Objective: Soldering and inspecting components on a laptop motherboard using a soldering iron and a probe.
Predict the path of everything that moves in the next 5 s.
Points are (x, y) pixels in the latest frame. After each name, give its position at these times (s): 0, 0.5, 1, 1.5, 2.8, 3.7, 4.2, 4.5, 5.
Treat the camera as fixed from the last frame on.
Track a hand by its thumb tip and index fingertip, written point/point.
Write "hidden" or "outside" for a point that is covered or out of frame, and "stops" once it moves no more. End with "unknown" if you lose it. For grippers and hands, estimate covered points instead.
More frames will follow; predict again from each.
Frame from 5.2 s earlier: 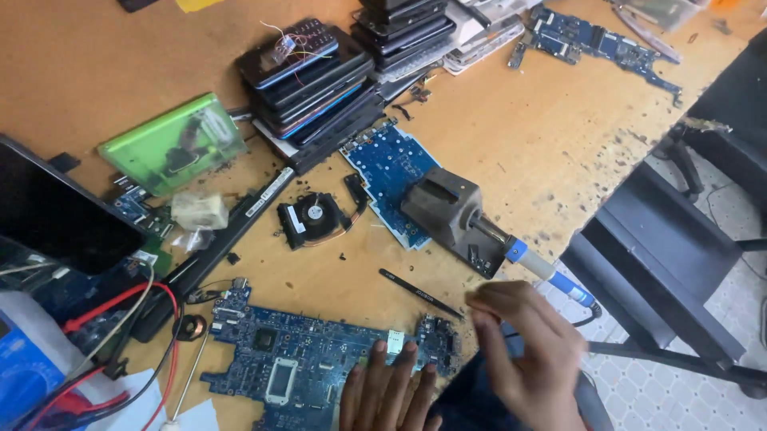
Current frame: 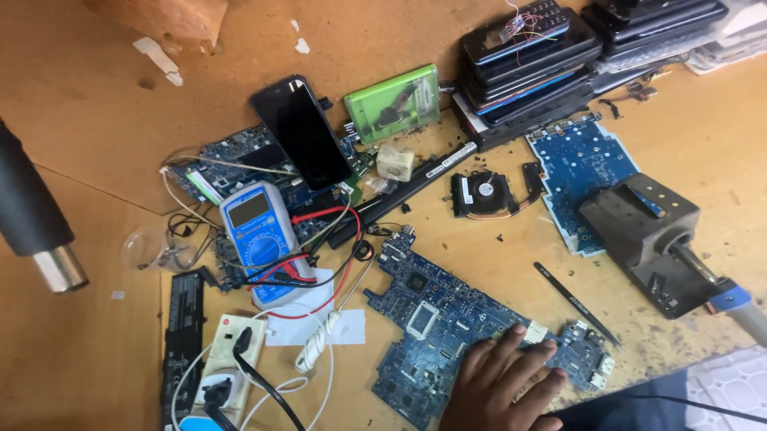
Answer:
black tweezers: (575, 303) (575, 303) (575, 303) hidden (575, 313) (626, 324) (608, 333) (617, 334) (663, 333)
left hand: (568, 418)/(558, 375) (562, 414)/(554, 374) (569, 411)/(559, 372) (575, 390)/(568, 373) (556, 390)/(550, 380) unknown

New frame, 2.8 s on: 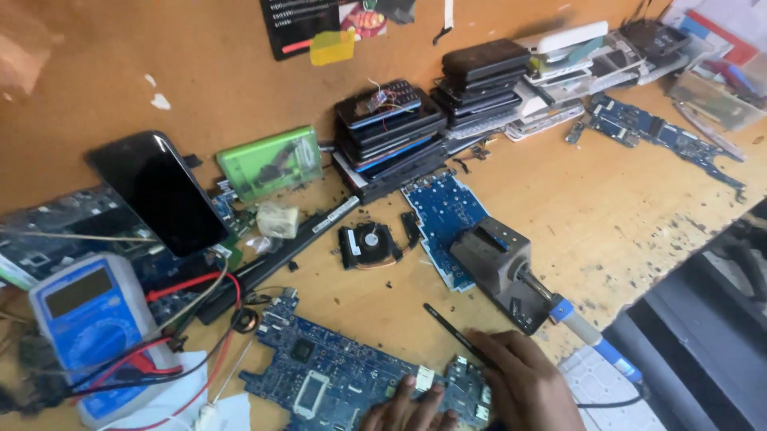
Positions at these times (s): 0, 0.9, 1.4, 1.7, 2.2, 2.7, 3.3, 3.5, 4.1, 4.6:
black tweezers: (458, 334) (495, 335) (485, 347) (492, 345) (522, 336) (511, 343) (515, 355) stops
right hand: (479, 358)/(466, 328) (476, 333)/(468, 321) (462, 331)/(470, 336) (472, 330)/(482, 332) (501, 337)/(498, 329) (481, 334)/(495, 330) (484, 347)/(490, 345) (483, 348)/(489, 347) (479, 352)/(484, 355) (478, 351)/(483, 353)

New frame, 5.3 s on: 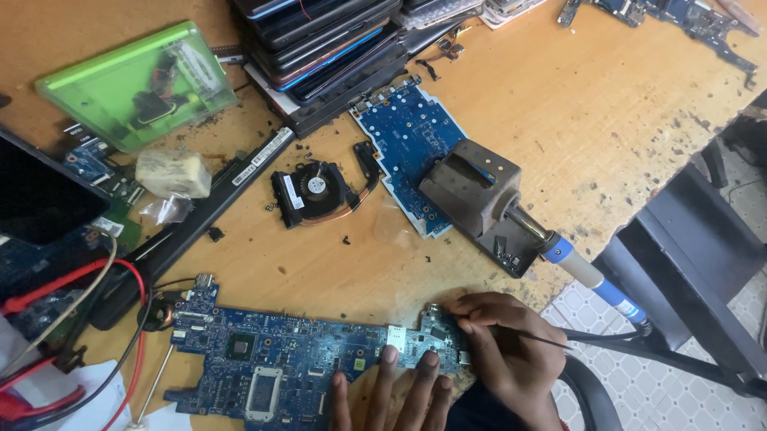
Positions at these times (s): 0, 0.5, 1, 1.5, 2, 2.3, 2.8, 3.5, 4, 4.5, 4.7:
black tweezers: (508, 329) (507, 329) (506, 334) (505, 330) (519, 310) (512, 303) (501, 277) (502, 282) (501, 298) (507, 305) (496, 311)
right hand: (464, 319)/(470, 322) (465, 320)/(467, 320) (463, 320)/(467, 320) (462, 322)/(469, 322) (480, 312)/(481, 301) (473, 310)/(479, 306) (471, 293)/(471, 283) (472, 295)/(474, 289) (466, 303)/(461, 293) (468, 315)/(465, 291) (460, 318)/(457, 295)

